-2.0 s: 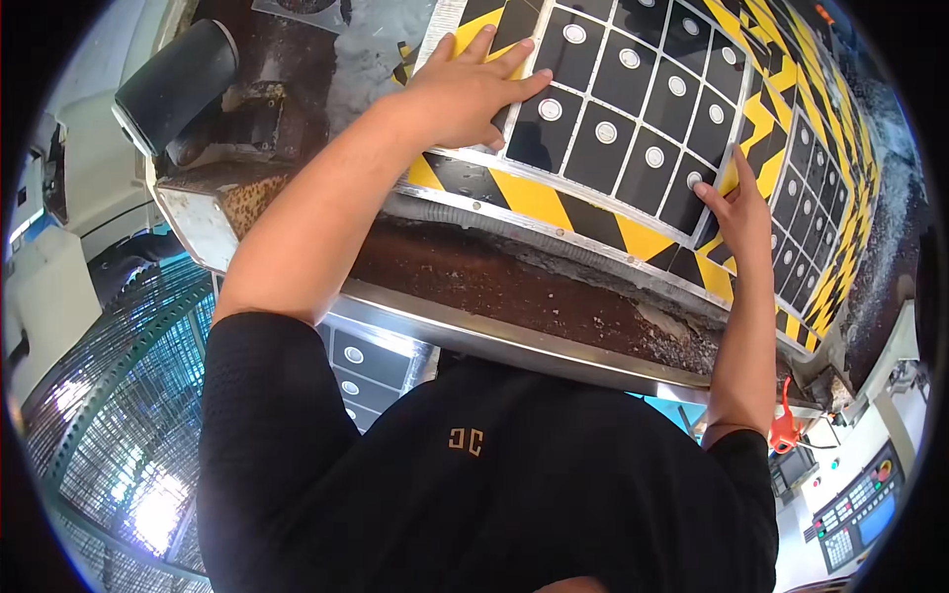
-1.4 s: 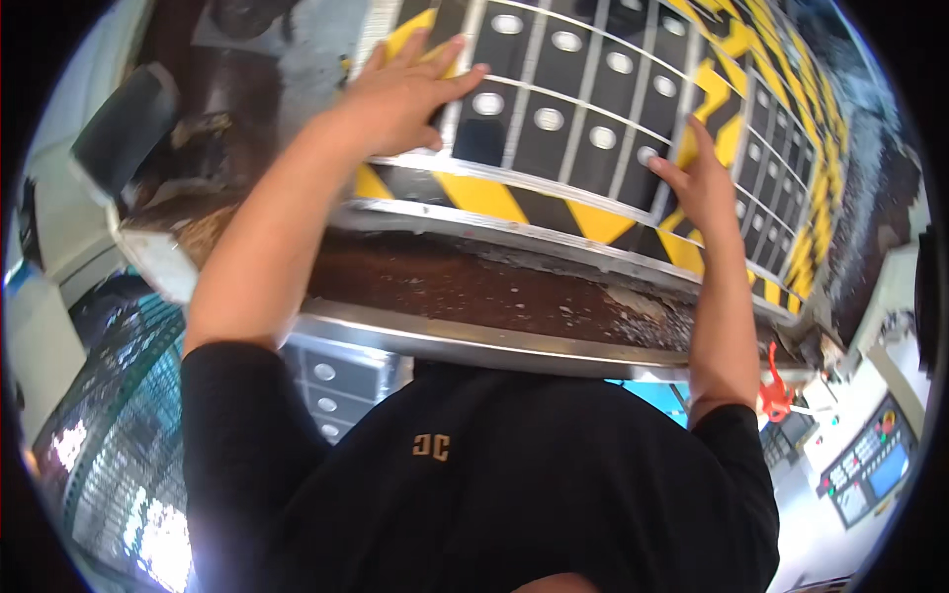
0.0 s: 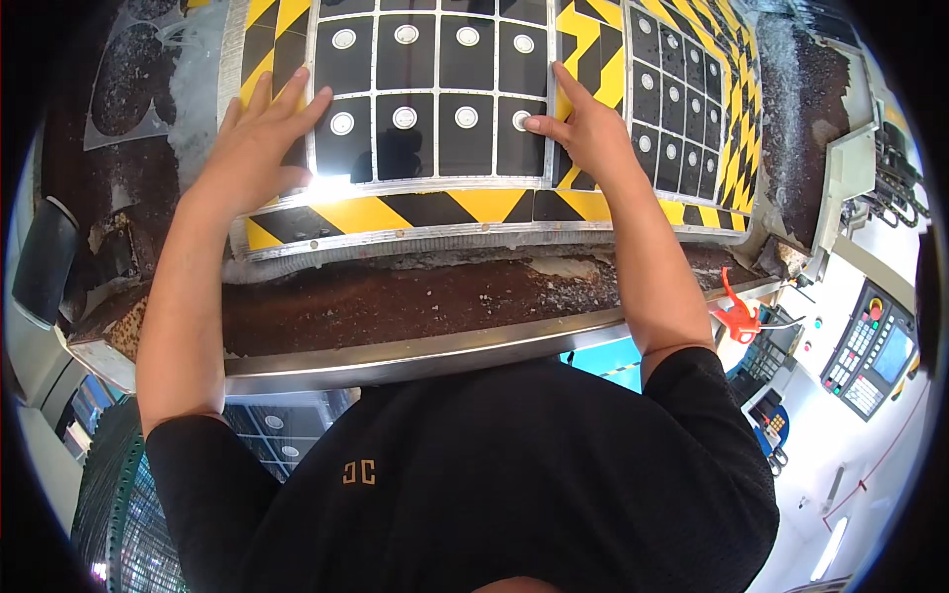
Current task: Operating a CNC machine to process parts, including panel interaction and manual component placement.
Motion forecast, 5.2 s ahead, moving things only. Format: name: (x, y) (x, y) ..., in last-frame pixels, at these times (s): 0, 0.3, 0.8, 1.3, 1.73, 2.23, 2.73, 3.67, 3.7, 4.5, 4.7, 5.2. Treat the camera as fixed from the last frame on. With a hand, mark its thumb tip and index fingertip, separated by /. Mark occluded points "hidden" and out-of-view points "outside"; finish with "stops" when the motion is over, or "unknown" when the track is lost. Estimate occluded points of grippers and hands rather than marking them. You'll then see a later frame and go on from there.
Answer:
left hand: (284, 179)/(326, 90) (304, 186)/(336, 100) (320, 166)/(332, 97) (309, 110)/(299, 85) (345, 126)/(329, 130) (559, 262)/(506, 233) (485, 206)/(458, 199) (547, 250)/(503, 236) (542, 250)/(498, 239) (482, 205)/(446, 208) (479, 206)/(444, 206) (548, 250)/(497, 225)
right hand: (525, 124)/(558, 69) (532, 133)/(562, 78) (533, 141)/(567, 71) (577, 235)/(594, 152) (666, 343)/(655, 335) (863, 384)/(868, 398) (861, 397)/(861, 410) (852, 394)/(853, 400) (854, 399)/(854, 403) (865, 393)/(861, 400) stops

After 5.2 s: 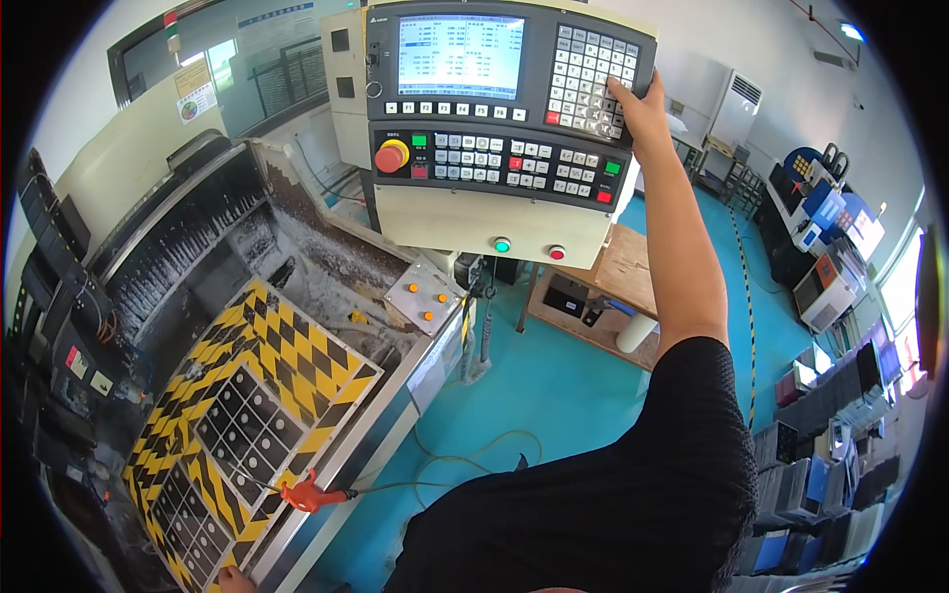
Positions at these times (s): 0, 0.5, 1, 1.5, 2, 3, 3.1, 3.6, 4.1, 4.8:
right hand: (609, 77)/(639, 69) (616, 77)/(642, 69) (618, 90)/(643, 68) (609, 93)/(644, 75) (612, 83)/(652, 78) (616, 80)/(639, 72) (615, 80)/(639, 72) (620, 90)/(646, 81) (618, 126)/(641, 107) (623, 129)/(637, 114)

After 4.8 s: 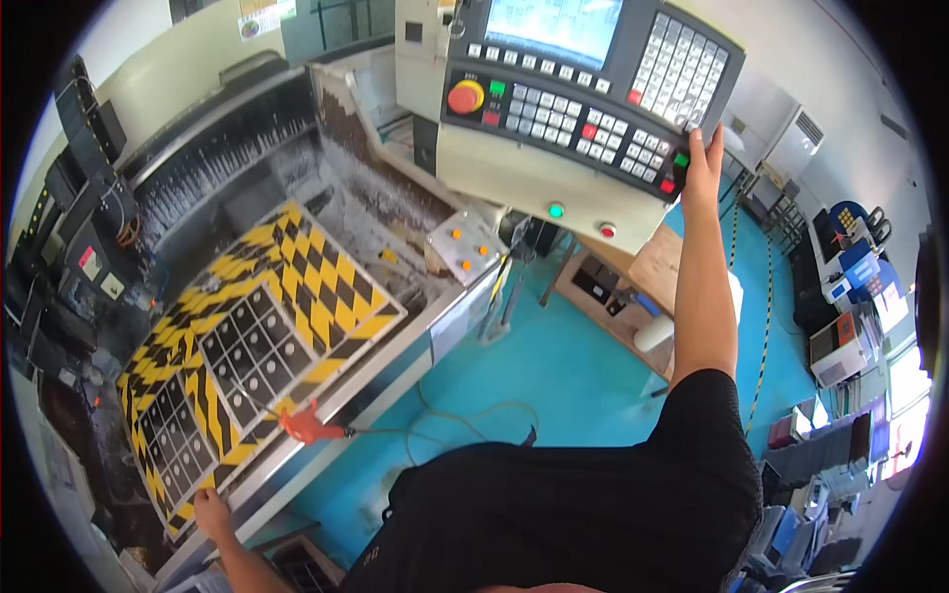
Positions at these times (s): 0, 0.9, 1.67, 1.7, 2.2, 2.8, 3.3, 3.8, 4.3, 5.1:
left hand: (208, 487)/(209, 492) (212, 488)/(213, 492) (214, 491)/(216, 495) (214, 492)/(216, 495) (237, 508)/(240, 513) (222, 468)/(212, 451) (222, 466)/(215, 449) (223, 463)/(215, 441) (244, 519)/(234, 508) (266, 588)/outside
right hand: (695, 128)/(710, 118) (450, 292)/(473, 257) (452, 269)/(479, 230) (453, 269)/(479, 230) (470, 273)/(495, 236) (492, 265)/(527, 233) (506, 265)/(541, 232) unknown

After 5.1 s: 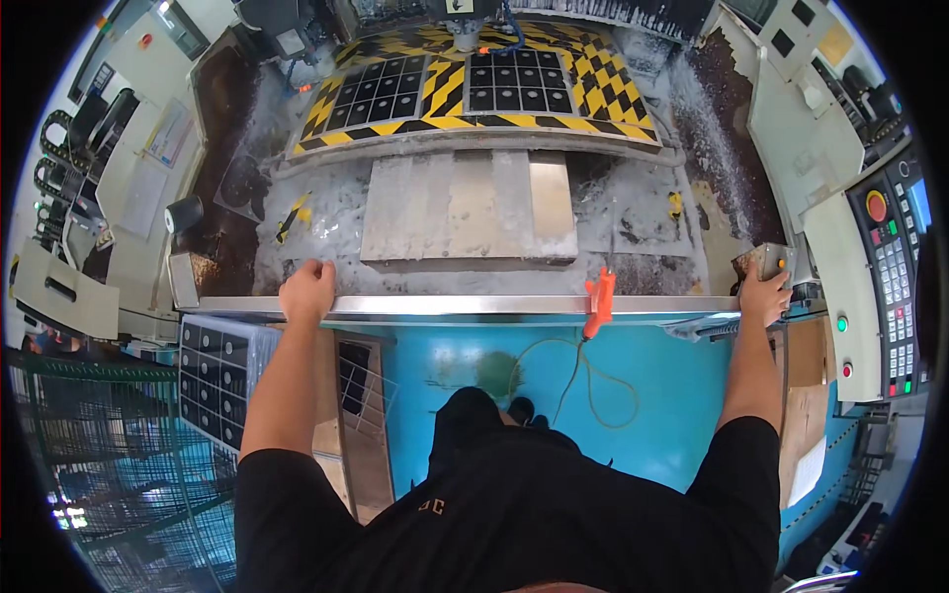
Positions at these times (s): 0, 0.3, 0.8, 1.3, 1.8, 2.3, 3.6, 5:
left hand: (327, 260)/(319, 271) (327, 292)/(321, 299) (331, 315)/(325, 316) (329, 315)/(324, 315) (331, 301)/(323, 301) (306, 200)/(300, 202) stops
right hand: (754, 258)/(789, 269) (752, 278)/(784, 290) (752, 293)/(783, 303) (752, 292)/(784, 301) (754, 292)/(787, 301) (835, 235)/(855, 239) (880, 262)/(906, 239) (877, 237)/(900, 205)

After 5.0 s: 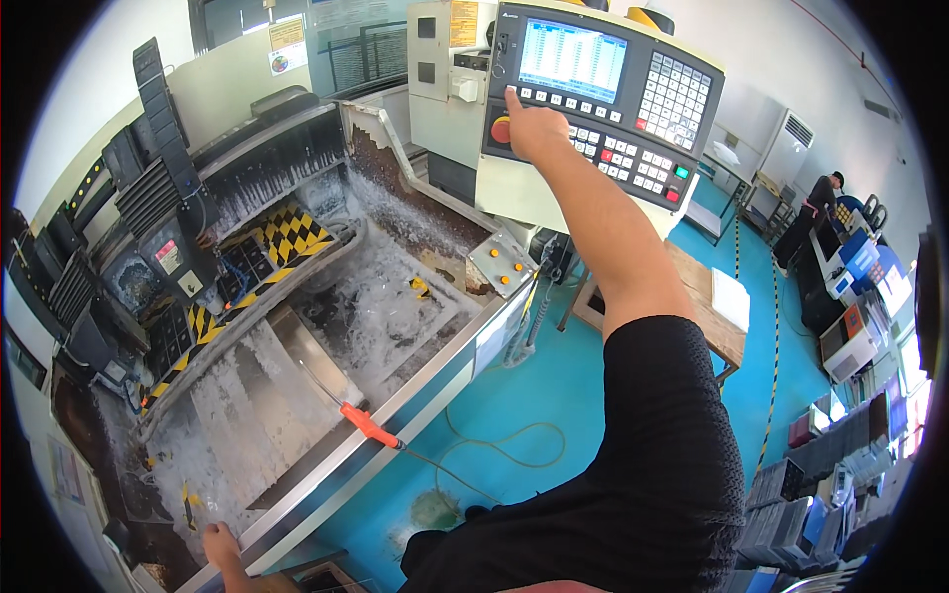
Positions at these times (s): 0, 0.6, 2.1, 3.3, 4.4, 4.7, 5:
right hand: (527, 133)/(517, 90) (532, 138)/(527, 94) (412, 283)/(416, 269) (437, 320)/(444, 314) stops

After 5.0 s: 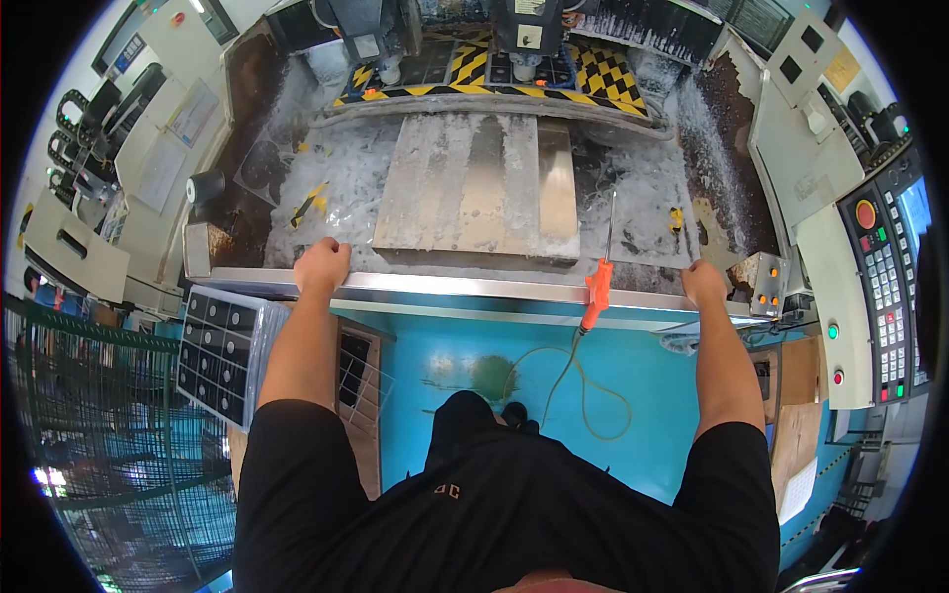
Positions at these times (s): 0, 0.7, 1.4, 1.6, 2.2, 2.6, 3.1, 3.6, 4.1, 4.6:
right hand: (687, 272)/(693, 273) (687, 272)/(692, 273) (689, 273)/(693, 272) (689, 272)/(693, 273) (687, 272)/(692, 273) (688, 272)/(693, 273) (688, 273)/(693, 272) (689, 272)/(693, 272) (688, 272)/(693, 273) (666, 265)/(670, 262)

